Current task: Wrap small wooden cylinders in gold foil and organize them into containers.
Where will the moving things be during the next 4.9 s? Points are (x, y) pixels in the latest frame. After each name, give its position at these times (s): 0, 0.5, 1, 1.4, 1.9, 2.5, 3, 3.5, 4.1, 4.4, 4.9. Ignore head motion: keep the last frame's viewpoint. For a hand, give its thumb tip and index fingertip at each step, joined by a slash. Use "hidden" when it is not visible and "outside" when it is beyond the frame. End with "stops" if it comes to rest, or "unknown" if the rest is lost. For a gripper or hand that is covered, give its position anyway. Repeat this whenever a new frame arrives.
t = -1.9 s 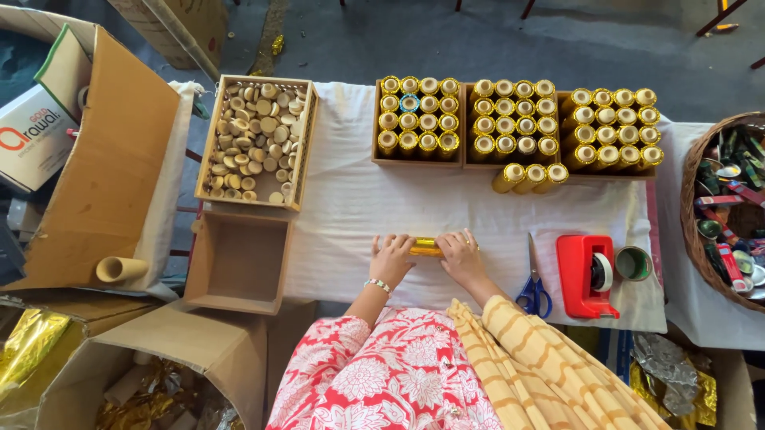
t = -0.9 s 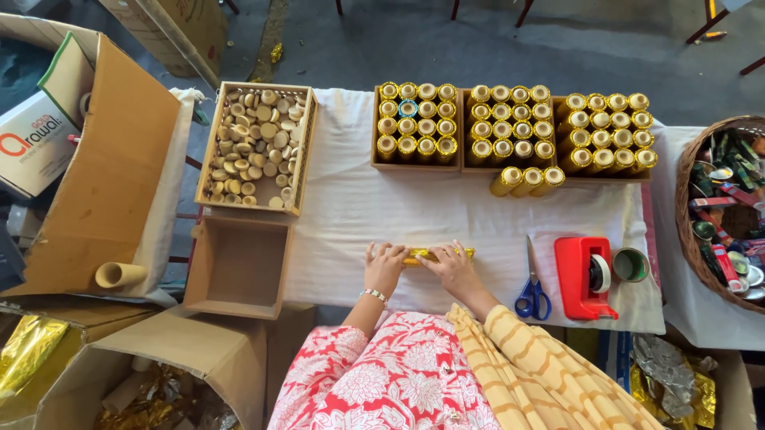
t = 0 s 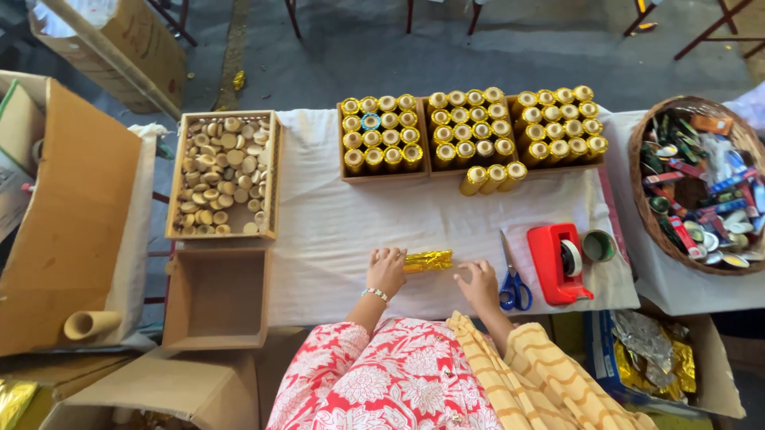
gold foil-wrapped cylinder: (423, 262) (402, 253) (406, 267) (410, 265) (412, 265) (412, 266) (411, 264) (408, 266) stops
left hand: (402, 277)/(405, 249) (413, 273)/(402, 252) (400, 281)/(401, 253) (404, 276)/(403, 260) (404, 269)/(400, 264) (405, 271)/(405, 265) (412, 268)/(410, 263) (408, 266)/(398, 254) (405, 265)/(405, 259) (386, 274)/(383, 267) (261, 229)/(243, 219)
right hand: (454, 279)/(460, 270) (461, 294)/(468, 279) (458, 292)/(465, 280) (421, 276)/(419, 263) (417, 267)/(418, 259) (419, 271)/(418, 264) (417, 270)/(420, 265) (417, 271)/(419, 269) (411, 274)/(412, 268) (410, 283)/(410, 273) (421, 275)/(409, 270)

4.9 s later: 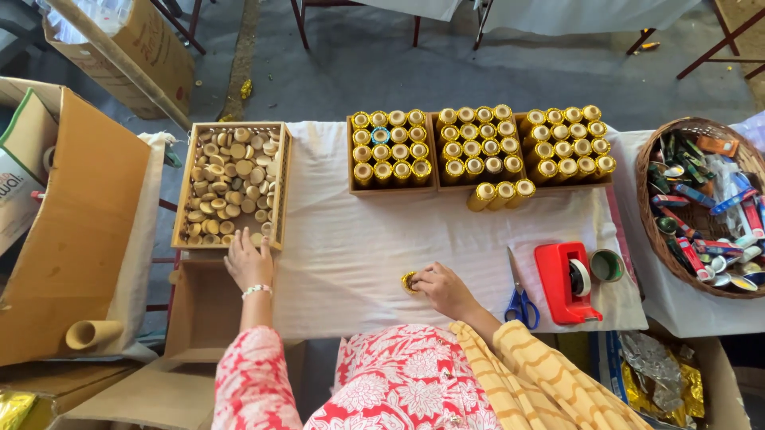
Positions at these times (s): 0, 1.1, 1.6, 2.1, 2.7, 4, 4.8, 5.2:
round wooden cap: (257, 239) hidden (265, 225) (263, 233) (254, 237) (413, 280) stops
left hand: (267, 239)/(249, 229) (286, 244)/(261, 232) (274, 231)/(268, 236) (276, 240)/(263, 227) (269, 238)/(257, 231) (402, 272)/(404, 268) (404, 281)/(404, 271) (403, 282)/(403, 274)
right hand: (426, 292)/(414, 286) (420, 289)/(412, 284) (420, 287)/(412, 283) (421, 288)/(413, 285) (422, 291)/(414, 288) (426, 309)/(413, 284) (417, 313)/(412, 281) (414, 319)/(410, 282)

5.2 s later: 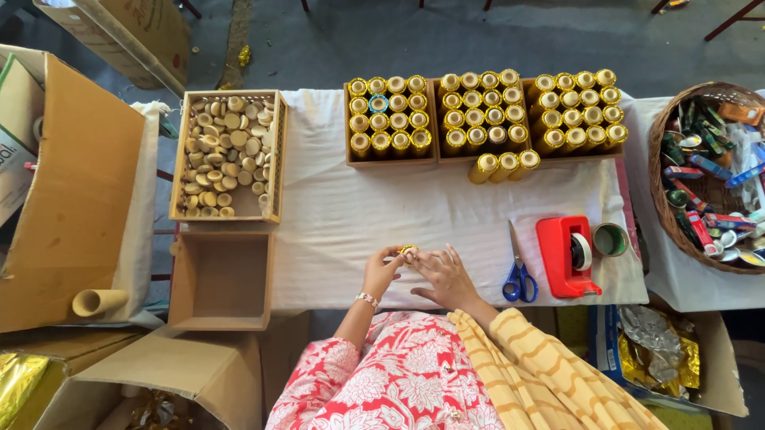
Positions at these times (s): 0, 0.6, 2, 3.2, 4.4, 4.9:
gold foil-wrapped cylinder: (409, 253) (407, 253) (415, 250) (547, 164) (531, 167) (531, 167)
round wooden cap: (409, 251) (407, 251) (414, 246) (552, 160) (542, 162) (542, 162)
left hand: (402, 256)/(403, 248) (402, 260)/(400, 247) (374, 303)/(370, 297) (403, 306)/(396, 300) outside unknown
right hand: (413, 293)/(409, 256) (416, 285)/(408, 254) (414, 263)/(418, 241) (533, 174)/(553, 165) (449, 282)/(448, 254) (446, 283)/(447, 256)

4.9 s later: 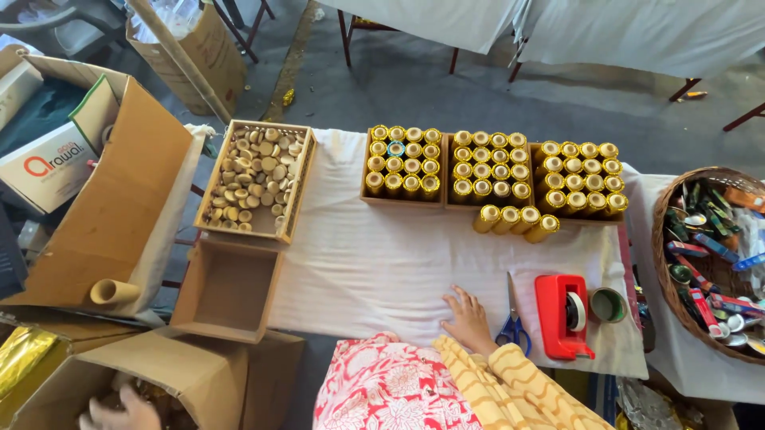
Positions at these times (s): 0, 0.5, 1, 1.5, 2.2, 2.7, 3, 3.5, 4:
plain brown tube: hidden hidden hidden hidden (98, 418) (98, 418) (100, 414) outside (280, 287)
right hand: (442, 324)/(445, 297) (439, 325)/(441, 299) (429, 319)/(429, 295) (441, 289)/(445, 285) unknown

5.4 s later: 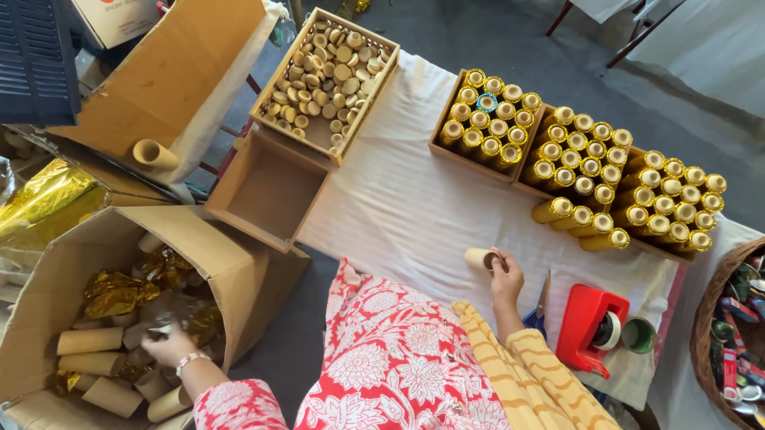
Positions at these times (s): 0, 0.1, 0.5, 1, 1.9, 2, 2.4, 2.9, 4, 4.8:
gold and silver foil sheet: (173, 315) (162, 316) (89, 301) (378, 207) (427, 232) (427, 232) (427, 230) (434, 243) (425, 238) (432, 263)
left hand: (175, 318)/(149, 329) (154, 325)/(119, 333) (115, 310)/(79, 308) (383, 242)/(365, 201) (412, 237)/(409, 218) (412, 237)/(409, 217) (428, 250)/(429, 225) (433, 251)/(439, 236) (407, 230)/(405, 211) (404, 260)/(412, 243)
right hand: (493, 256)/(492, 248) (492, 254)/(491, 247) (494, 250)/(501, 245) (460, 247)/(463, 234) (452, 268)/(456, 262) (453, 268)/(457, 262) (437, 265)/(445, 241) (437, 271)/(443, 264) (450, 277)/(451, 271) (460, 266)/(470, 266)

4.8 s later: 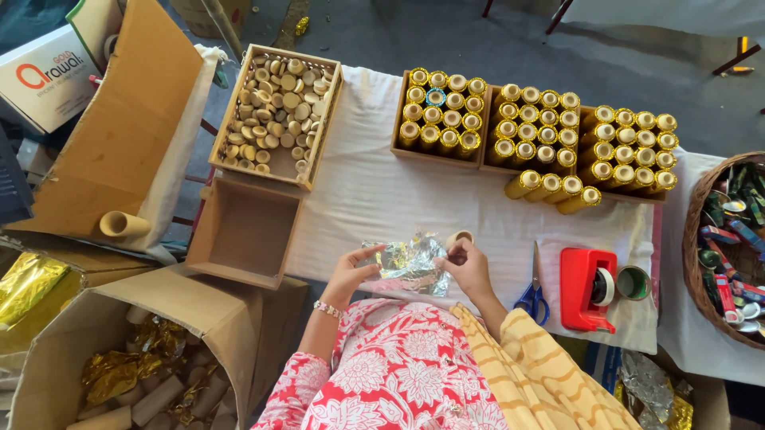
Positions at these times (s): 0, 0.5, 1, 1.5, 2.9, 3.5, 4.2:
plain brown tube: (460, 241) (460, 241) (460, 241) hidden (538, 245) (485, 250) (477, 250)
gold and silver foil sheet: (409, 263) (408, 260) (413, 268) (414, 258) (449, 230) (439, 224) (448, 237)
left hand: (380, 267)/(384, 249) (381, 254)/(385, 244) (386, 254)/(389, 239) (389, 259)/(387, 234) (457, 244)/(440, 203) (448, 246)/(431, 205) (447, 251)/(449, 210)
right hand: (437, 260)/(447, 257) (443, 253)/(452, 252) (450, 253)/(445, 242) (461, 243)/(464, 228) (541, 256)/(537, 251) (496, 256)/(454, 249) (488, 256)/(453, 247)

